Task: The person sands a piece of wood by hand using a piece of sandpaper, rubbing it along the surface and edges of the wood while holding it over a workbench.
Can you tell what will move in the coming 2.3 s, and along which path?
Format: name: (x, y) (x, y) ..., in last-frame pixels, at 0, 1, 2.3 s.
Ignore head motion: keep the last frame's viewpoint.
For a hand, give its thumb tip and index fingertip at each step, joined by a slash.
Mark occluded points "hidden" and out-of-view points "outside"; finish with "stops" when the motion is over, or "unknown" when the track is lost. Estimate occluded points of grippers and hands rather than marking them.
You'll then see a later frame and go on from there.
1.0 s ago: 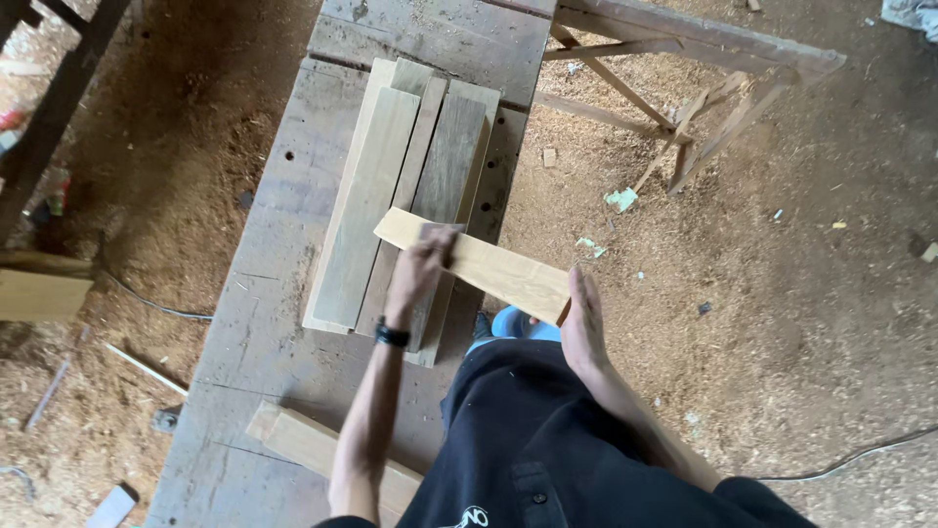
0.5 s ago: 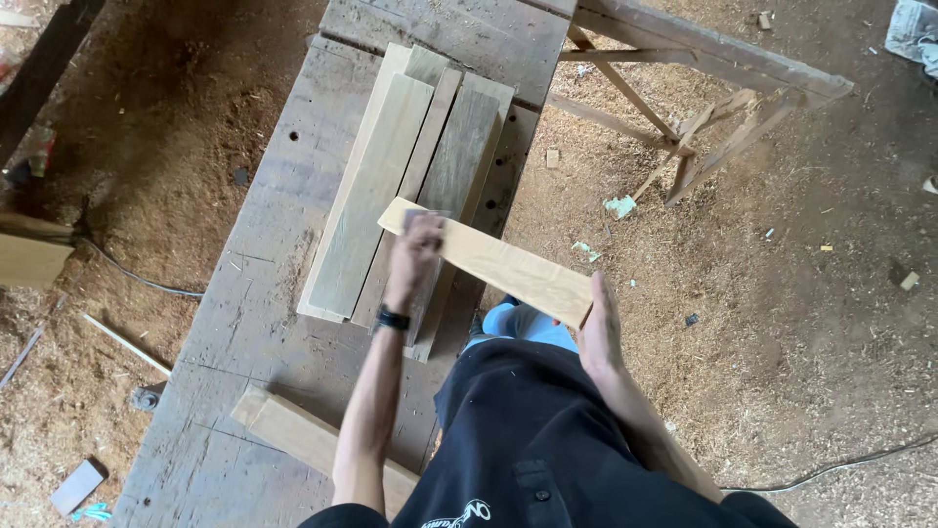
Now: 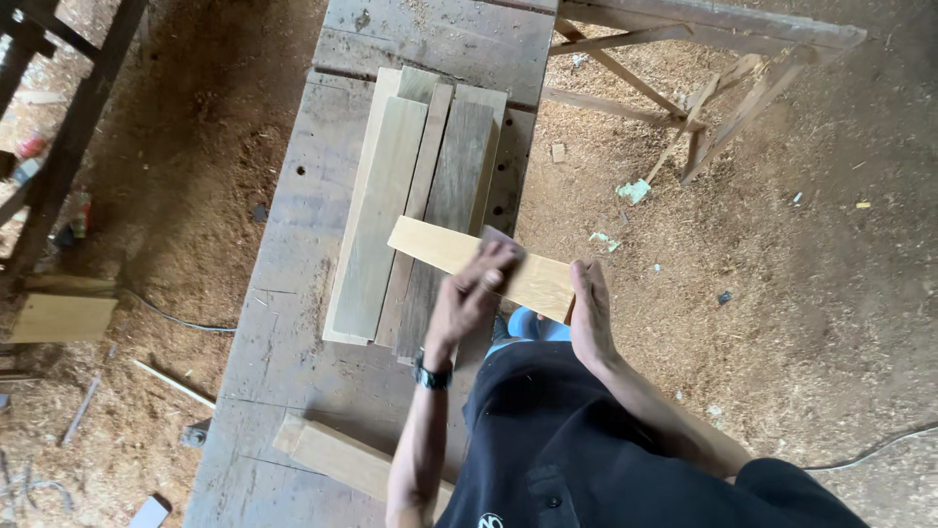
small piece of sandpaper: (501, 249) (501, 243) (435, 235)
left hand: (498, 278)/(506, 256) (510, 271)/(517, 251) (438, 232)/(445, 228)

